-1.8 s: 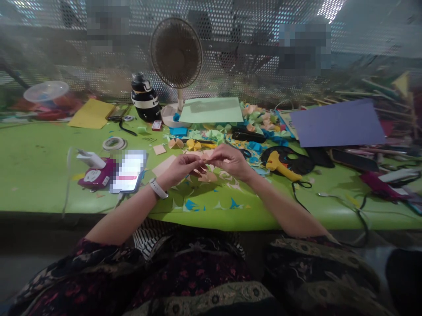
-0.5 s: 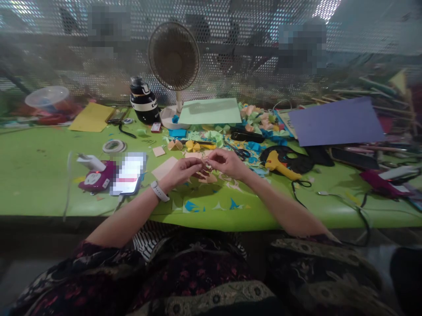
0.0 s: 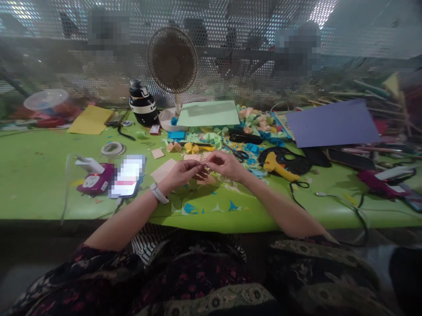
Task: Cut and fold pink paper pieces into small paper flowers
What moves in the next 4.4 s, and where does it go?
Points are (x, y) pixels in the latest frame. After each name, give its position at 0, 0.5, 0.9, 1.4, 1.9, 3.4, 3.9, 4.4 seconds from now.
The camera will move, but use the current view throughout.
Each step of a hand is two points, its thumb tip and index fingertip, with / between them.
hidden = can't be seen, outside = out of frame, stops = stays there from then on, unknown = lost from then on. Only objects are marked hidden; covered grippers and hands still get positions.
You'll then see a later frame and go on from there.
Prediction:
small folded pink paper piece: (203, 163) (204, 164) (203, 163) (205, 162) (201, 161) (193, 153) (195, 154) (196, 154)
left hand: (206, 167)/(206, 170) (205, 168)/(202, 173) (205, 168)/(202, 172) (206, 167)/(201, 171) (203, 163)/(197, 166) (194, 154)/(192, 156) (196, 156)/(193, 158) (198, 158)/(196, 160)
right hand: (204, 166)/(208, 165) (204, 165)/(212, 171) (204, 163)/(209, 168) (206, 160)/(210, 166) (239, 158)/(241, 153) (223, 154)/(220, 158) (242, 146)/(240, 144) (237, 157)/(239, 148)

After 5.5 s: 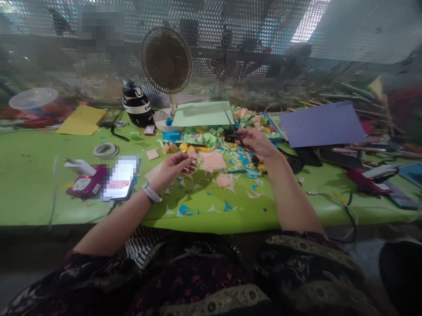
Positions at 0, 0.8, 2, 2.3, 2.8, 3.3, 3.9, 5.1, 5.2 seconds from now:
black-handled scissors: (236, 133) (218, 144) (207, 161) (202, 165) stops
left hand: (194, 159)/(191, 162) (196, 161)/(193, 165) (186, 149)/(187, 155) (188, 152)/(189, 157) stops
right hand: (236, 142)/(236, 135) (214, 153)/(212, 139) (196, 169)/(200, 164) (192, 173)/(196, 169) (193, 173)/(197, 170) (193, 172)/(197, 170) (193, 173)/(199, 171) stops

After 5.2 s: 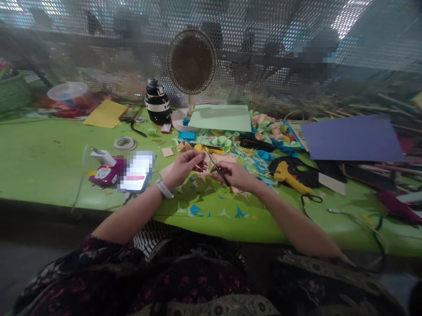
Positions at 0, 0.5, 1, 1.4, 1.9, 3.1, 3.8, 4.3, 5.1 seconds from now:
black-handled scissors: (218, 169) (218, 170) (218, 170) (219, 170) (220, 170) (233, 165) (249, 161) stops
right hand: (208, 176)/(213, 175) (209, 177)/(213, 175) (209, 177)/(212, 177) (209, 176)/(211, 176) (209, 176)/(212, 176) (221, 170)/(222, 161) (241, 164)/(251, 162) (247, 164)/(248, 160) (341, 173)/(335, 170)

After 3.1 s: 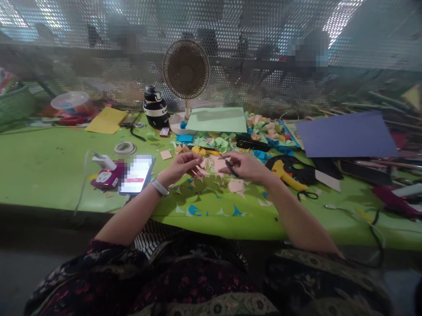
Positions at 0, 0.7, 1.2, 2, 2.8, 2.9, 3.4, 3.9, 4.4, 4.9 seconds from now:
small folded pink paper piece: (203, 163) (203, 162) (203, 162) (204, 161) (203, 157) (205, 157) (206, 161) (213, 164) (236, 149) (238, 148)
black-handled scissors: (229, 165) (246, 161) stops
pink paper square: (328, 180) (328, 180) (328, 180) hidden (218, 163) (219, 168) hidden hidden hidden hidden
left hand: (203, 160)/(200, 162) (200, 157)/(203, 160) (201, 157)/(204, 161) (199, 156)/(202, 158) (201, 156)/(202, 154) (203, 158)/(205, 153) (204, 160)/(203, 152) (209, 167)/(210, 165) (222, 183)/(213, 190) (229, 180)/(223, 180)
right hand: (218, 170)/(219, 162) (238, 164)/(248, 162) (244, 164)/(245, 160) (335, 169)/(330, 167) (218, 164)/(211, 157) (213, 162)/(210, 162) (205, 162)/(207, 168) (212, 167)/(213, 167) (238, 149)/(242, 152) (242, 150)/(242, 152)

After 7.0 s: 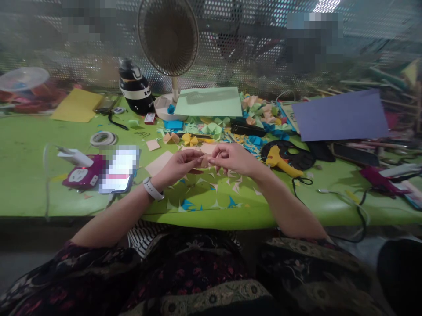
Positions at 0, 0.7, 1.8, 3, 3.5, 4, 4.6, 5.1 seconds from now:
small folded pink paper piece: (206, 159) (206, 158) (207, 158) (199, 161) (198, 158) (200, 157) (200, 158) (200, 161)
black stapler: (248, 130) (248, 130) (248, 130) (248, 130) (248, 130) (250, 127) (252, 124) (232, 184)
left hand: (205, 160)/(207, 159) (205, 159)/(205, 159) (206, 161)/(201, 162) (203, 166)/(197, 164) stops
right hand: (204, 162)/(213, 162) (205, 162)/(213, 163) (207, 158)/(216, 158) (263, 149)/(269, 149) (262, 126)/(260, 126) unknown

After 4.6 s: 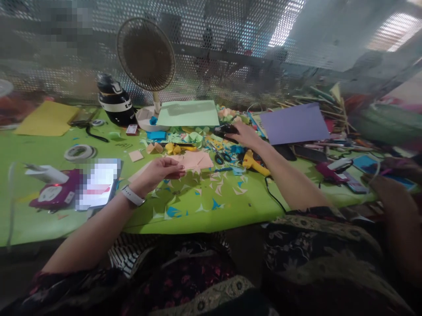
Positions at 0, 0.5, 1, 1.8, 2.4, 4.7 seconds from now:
small folded pink paper piece: (184, 166) (184, 168) (195, 185) (196, 186) (194, 184) hidden
pink paper flower cutout: (184, 167) (184, 170) (195, 186) (197, 187) (195, 185) hidden
black stapler: (228, 133) (214, 188) (213, 186) (213, 189) stops
left hand: (185, 168)/(180, 170) (186, 169)/(181, 170) (197, 189)/(191, 189) (199, 189)/(191, 182) (199, 190)/(192, 181) (228, 170)/(216, 178)
right hand: (225, 135)/(229, 133) (215, 192)/(217, 186) (211, 192)/(214, 185) (181, 165)/(186, 168) (183, 166)/(188, 171) unknown

